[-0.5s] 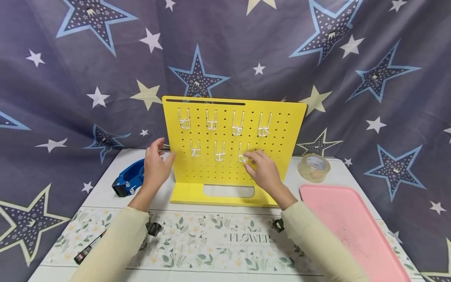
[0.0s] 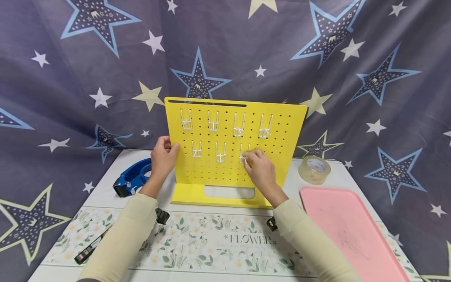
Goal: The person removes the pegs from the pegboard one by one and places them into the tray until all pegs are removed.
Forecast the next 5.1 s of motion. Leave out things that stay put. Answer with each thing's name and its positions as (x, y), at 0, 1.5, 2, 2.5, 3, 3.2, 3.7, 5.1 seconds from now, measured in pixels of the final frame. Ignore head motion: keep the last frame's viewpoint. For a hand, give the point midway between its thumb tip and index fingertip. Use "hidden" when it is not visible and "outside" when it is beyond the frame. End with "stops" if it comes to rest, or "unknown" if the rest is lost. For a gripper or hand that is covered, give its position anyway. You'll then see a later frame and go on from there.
white wire peg hook: (244, 157) (255, 162) (284, 172) (306, 187) (312, 199) stops
right hand: (239, 157) (250, 164) (280, 174) (301, 186) (307, 198) (307, 199) (307, 200) (267, 171)

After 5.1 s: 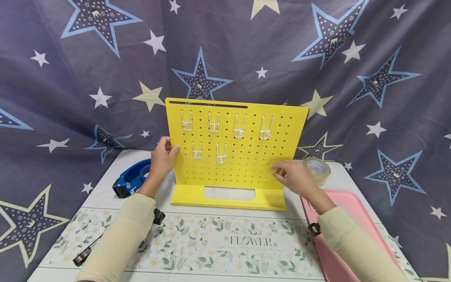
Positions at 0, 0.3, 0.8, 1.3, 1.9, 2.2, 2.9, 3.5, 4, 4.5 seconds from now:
white wire peg hook: (221, 156) (221, 156) (221, 156) (221, 156) (221, 156) (221, 156) (224, 156) (250, 161) (272, 167) (299, 171)
right hand: (268, 172) (249, 164) (225, 159) (217, 157) (216, 156) (216, 156) (220, 157) (246, 162) (267, 167) (294, 170)

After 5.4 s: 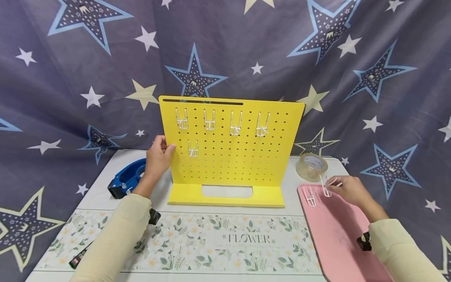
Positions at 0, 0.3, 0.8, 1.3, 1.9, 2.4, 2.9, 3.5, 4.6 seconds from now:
white wire peg hook: (326, 187) (324, 197) stops
right hand: (321, 186) (319, 195) (317, 198) (318, 198) (328, 180) (308, 168) (269, 165) (220, 156) (188, 152)

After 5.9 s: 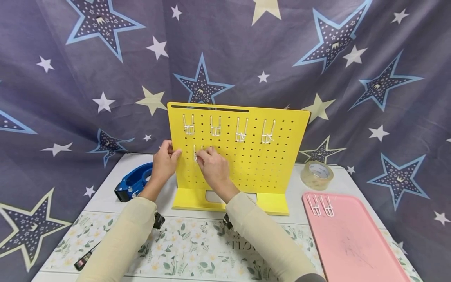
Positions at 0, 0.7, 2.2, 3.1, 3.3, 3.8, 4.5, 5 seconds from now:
white wire peg hook: (198, 155) (215, 162) (289, 180) (339, 187) (345, 195) (341, 206) stops
right hand: (193, 155) (209, 162) (283, 180) (333, 186) (338, 193) (335, 204) (334, 205) (341, 195)

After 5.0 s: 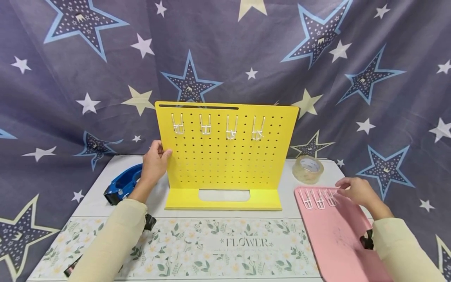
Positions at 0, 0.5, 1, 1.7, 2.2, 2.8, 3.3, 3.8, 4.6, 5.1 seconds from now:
white wire peg hook: (257, 131) (257, 131) (257, 131) (257, 131) (258, 131) (257, 132) (258, 131) (258, 131) (280, 139) (313, 150)
right hand: (331, 188) (320, 167) (297, 150) (266, 137) (255, 133) (252, 132) (253, 132) (253, 131) (276, 141) (308, 154)

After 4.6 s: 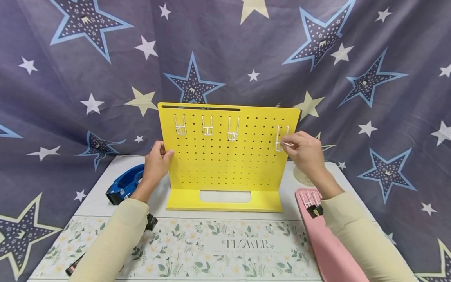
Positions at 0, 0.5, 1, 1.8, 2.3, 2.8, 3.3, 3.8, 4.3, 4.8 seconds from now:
white wire peg hook: (281, 140) (314, 152) (337, 168) (347, 197) (344, 203) (344, 203) (345, 203) (345, 204) (345, 204) hidden
right hand: (277, 143) (309, 155) (332, 170) (341, 196) (340, 203) (341, 203) (346, 199) (344, 182) (318, 169) (277, 159)

